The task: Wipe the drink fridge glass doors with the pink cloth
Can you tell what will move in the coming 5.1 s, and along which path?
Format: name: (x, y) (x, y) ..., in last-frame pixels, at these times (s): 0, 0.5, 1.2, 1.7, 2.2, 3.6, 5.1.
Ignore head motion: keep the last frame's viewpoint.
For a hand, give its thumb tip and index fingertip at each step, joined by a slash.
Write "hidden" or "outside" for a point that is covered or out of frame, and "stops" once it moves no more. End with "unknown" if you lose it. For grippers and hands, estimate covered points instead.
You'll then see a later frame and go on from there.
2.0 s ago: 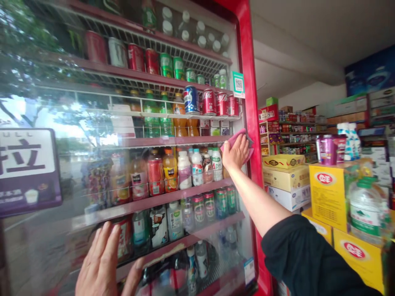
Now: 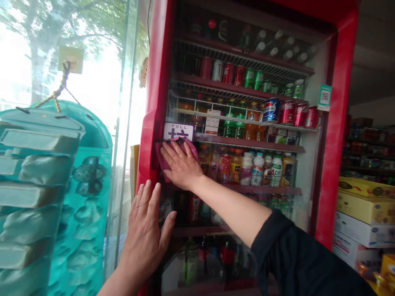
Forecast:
pink cloth: (177, 157) (182, 129) (174, 181) (174, 193) (184, 188) (238, 208) (287, 196)
left hand: (172, 212)/(160, 185) (165, 223)/(152, 195) (169, 261)/(156, 230) (186, 216)/(174, 191) (195, 198)/(182, 178) (240, 226)/(254, 212) (285, 213)/(297, 195)
right hand: (164, 168)/(160, 149) (167, 139)/(165, 119) (160, 196)/(159, 177) (183, 217)/(174, 211) (253, 240)/(248, 229) (282, 257)/(276, 247) (300, 259)/(293, 251)

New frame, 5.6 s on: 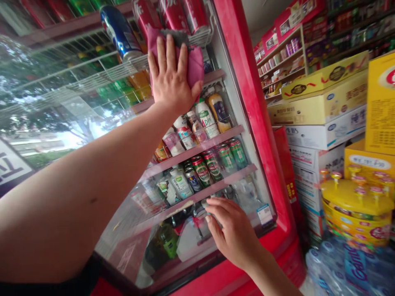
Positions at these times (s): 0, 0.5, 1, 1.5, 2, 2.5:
pink cloth: (176, 63) (225, 85) (241, 141) (197, 294) outside outside
left hand: (200, 85)/(181, 43) (248, 104)/(238, 73) (247, 157)/(254, 140) (190, 284)/(204, 273) outside outside
right hand: (212, 214)/(205, 211) (211, 214)/(206, 211) (214, 218)/(212, 222) outside outside outside

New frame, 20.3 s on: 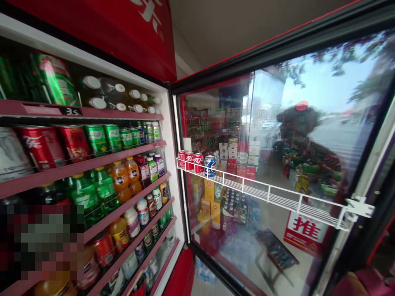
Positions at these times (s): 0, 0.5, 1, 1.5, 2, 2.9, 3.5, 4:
pink cloth: hidden hidden (201, 211) (193, 183) (191, 152) (191, 130) (189, 127) (198, 123)

